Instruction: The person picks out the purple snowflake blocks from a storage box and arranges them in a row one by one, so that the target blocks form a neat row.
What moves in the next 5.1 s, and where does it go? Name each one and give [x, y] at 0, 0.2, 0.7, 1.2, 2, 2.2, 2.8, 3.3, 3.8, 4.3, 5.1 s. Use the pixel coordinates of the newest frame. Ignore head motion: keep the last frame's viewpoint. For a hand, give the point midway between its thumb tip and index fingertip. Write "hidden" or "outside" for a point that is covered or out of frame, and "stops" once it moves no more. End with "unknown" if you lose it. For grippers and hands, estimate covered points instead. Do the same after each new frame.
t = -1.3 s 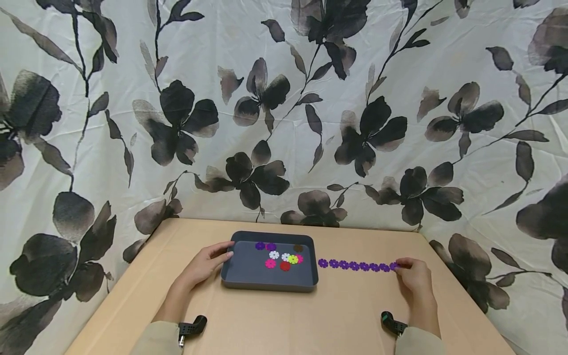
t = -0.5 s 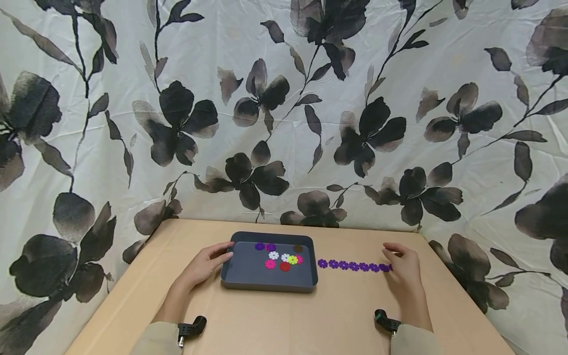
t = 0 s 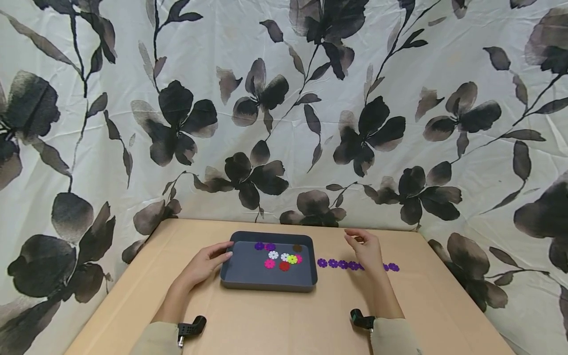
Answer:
purple snowflake block: [271, 247] [271, 247] [271, 247] [271, 247] [270, 247] [270, 247] [274, 247] [274, 247] [279, 239] [304, 230] [362, 228]
right hand: [345, 235] [332, 235] [290, 239] [272, 243] [266, 252] [268, 252] [270, 254] [270, 250] [277, 241] [304, 231] [363, 228]

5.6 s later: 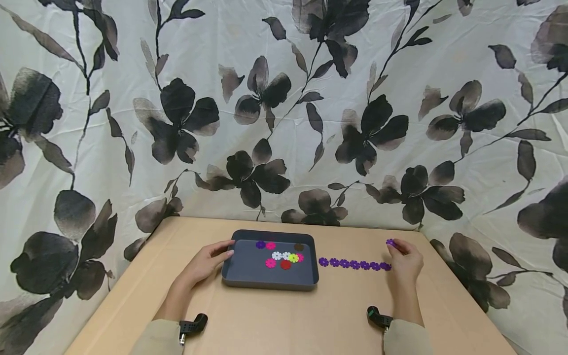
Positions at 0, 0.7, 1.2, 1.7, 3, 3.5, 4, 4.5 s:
purple snowflake block: [390, 242] [404, 259] [404, 264] stops
right hand: [392, 243] [406, 260] [407, 265] [406, 265] [367, 235] [325, 229] [278, 238] [256, 244]

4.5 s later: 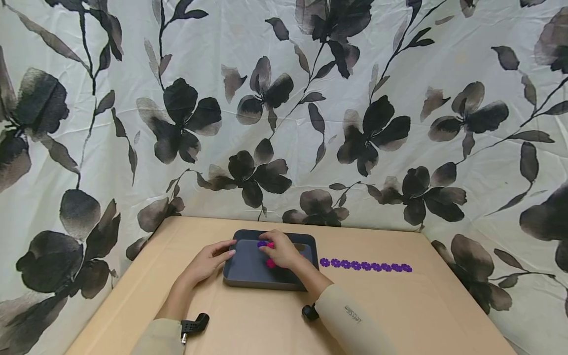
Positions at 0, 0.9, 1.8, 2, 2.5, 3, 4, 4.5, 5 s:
purple snowflake block: [262, 244] [265, 249] [271, 249] [286, 242] [338, 235] [383, 237] [417, 264] stops
right hand: [257, 244] [260, 254] [267, 252] [282, 245] [336, 237] [384, 240] [418, 265] [418, 267] [418, 261]

